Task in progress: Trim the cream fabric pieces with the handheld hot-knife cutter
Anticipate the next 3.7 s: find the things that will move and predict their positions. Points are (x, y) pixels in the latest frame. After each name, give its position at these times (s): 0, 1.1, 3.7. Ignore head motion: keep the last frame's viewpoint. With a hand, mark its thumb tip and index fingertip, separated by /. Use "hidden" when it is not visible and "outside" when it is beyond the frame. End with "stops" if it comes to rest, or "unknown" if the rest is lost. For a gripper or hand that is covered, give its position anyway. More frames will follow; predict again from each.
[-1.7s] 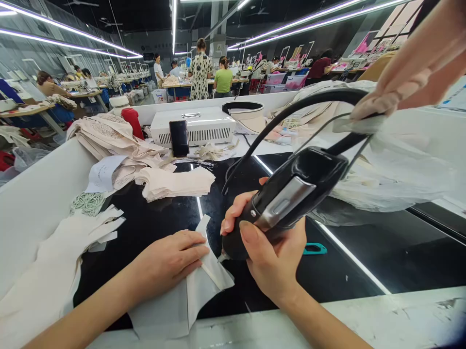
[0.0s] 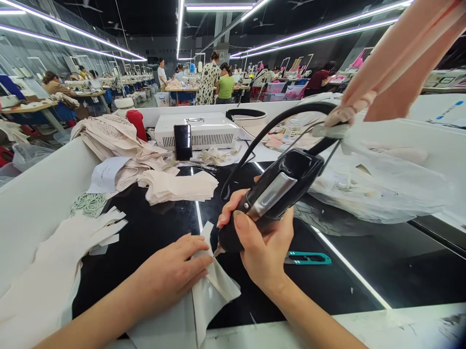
left hand: (202, 266)/(214, 262) (187, 250)/(209, 256) unknown
right hand: (229, 207)/(254, 198) (228, 201)/(251, 188) unknown

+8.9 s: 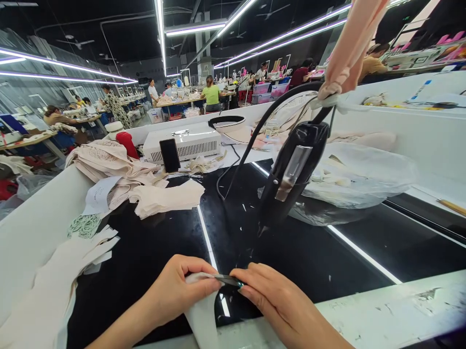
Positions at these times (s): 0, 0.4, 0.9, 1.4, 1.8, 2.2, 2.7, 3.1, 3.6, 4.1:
cream fabric piece: (202, 315) (203, 317) (203, 320) (203, 322) (205, 324) (203, 314) (185, 294) (168, 247) (168, 193) (169, 195)
teal thread snips: (233, 282) (232, 284) (230, 288) (231, 289) (242, 285) (262, 259) (280, 253) (280, 253) (280, 253) hidden
left hand: (221, 284)/(221, 290) (222, 284)/(223, 292) (223, 285)/(226, 295) (223, 287)/(224, 299) (225, 292)/(227, 297) (221, 281)/(220, 288) (199, 262)/(195, 267) (149, 207)/(149, 210) (147, 198)/(151, 200) (142, 187)/(152, 182)
right hand: (238, 277)/(232, 296) (241, 280)/(228, 288) (242, 282)/(232, 295) (239, 287)/(231, 297) (252, 285)/(233, 273) (272, 262)/(258, 243) (195, 292)/(193, 299) (185, 249)/(183, 259) (188, 191)/(182, 194) (190, 192)/(184, 190)

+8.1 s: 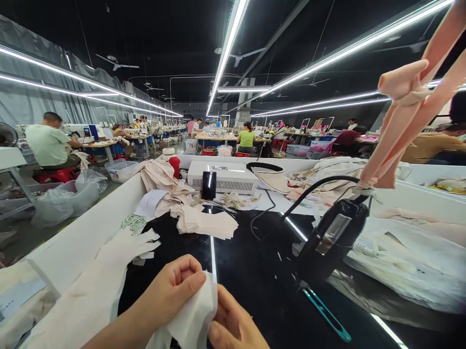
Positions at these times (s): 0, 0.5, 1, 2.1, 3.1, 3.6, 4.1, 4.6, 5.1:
black handheld hot-knife cutter: (331, 240) (331, 240) (331, 240) hidden (259, 226) (259, 227) (259, 227) (262, 226) (258, 227)
cream fabric piece: (171, 325) (188, 318) (191, 317) (213, 329) (214, 340) (214, 341) (212, 336) (212, 338) (213, 342)
left hand: (211, 270)/(196, 284) (211, 276)/(203, 287) (202, 271)/(196, 284) (212, 298)/(221, 302) (217, 327)/(225, 312) (218, 325)/(225, 311) (217, 319)/(222, 306) (217, 320)/(222, 308) (215, 325)/(222, 312)

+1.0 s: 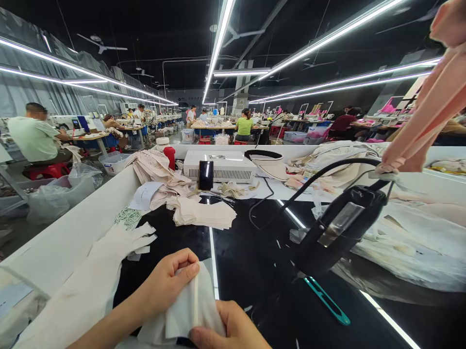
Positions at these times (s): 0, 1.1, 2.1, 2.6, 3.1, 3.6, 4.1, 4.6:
black handheld hot-knife cutter: (339, 231) hidden (254, 214) stops
cream fabric piece: (189, 310) (212, 318) (213, 327) (213, 328) (211, 324) (210, 326) (212, 329) (210, 326)
left hand: (200, 263)/(194, 277) (211, 289)/(220, 292) (215, 316)/(224, 301) (217, 314)/(224, 300) (215, 310)/(221, 296) (216, 311)/(221, 298) (214, 314)/(221, 301) (209, 310)/(221, 300)

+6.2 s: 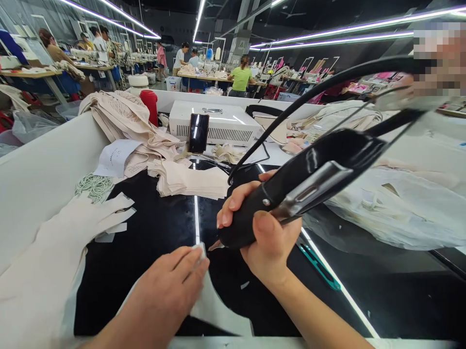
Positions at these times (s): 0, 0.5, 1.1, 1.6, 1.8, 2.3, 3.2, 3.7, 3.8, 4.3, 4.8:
black handheld hot-knife cutter: (299, 189) (382, 235) (361, 238) (355, 237) (376, 245) (381, 250) (375, 251) (377, 242) (366, 233) (319, 224) (343, 230)
cream fabric piece: (200, 299) (164, 258) (162, 256) (161, 256) (161, 256) (159, 252) stops
left hand: (196, 273)/(205, 258) (217, 302)/(221, 285) (215, 303)/(216, 281) (215, 304)/(216, 280) (214, 302)/(215, 279) (196, 279)/(208, 278) (193, 274)/(208, 278) (191, 278)/(205, 278) (192, 278)/(207, 278) (192, 276)/(208, 277) (188, 277)/(207, 279)
right hand: (253, 211)/(263, 193) (318, 265)/(308, 213) (307, 270)/(297, 228) (293, 256)/(291, 226) (307, 275)/(297, 222) (313, 281)/(301, 223) (310, 275)/(306, 224) (306, 264)/(303, 218) (298, 256)/(297, 213) (260, 238)/(268, 209) (278, 242)/(286, 211)

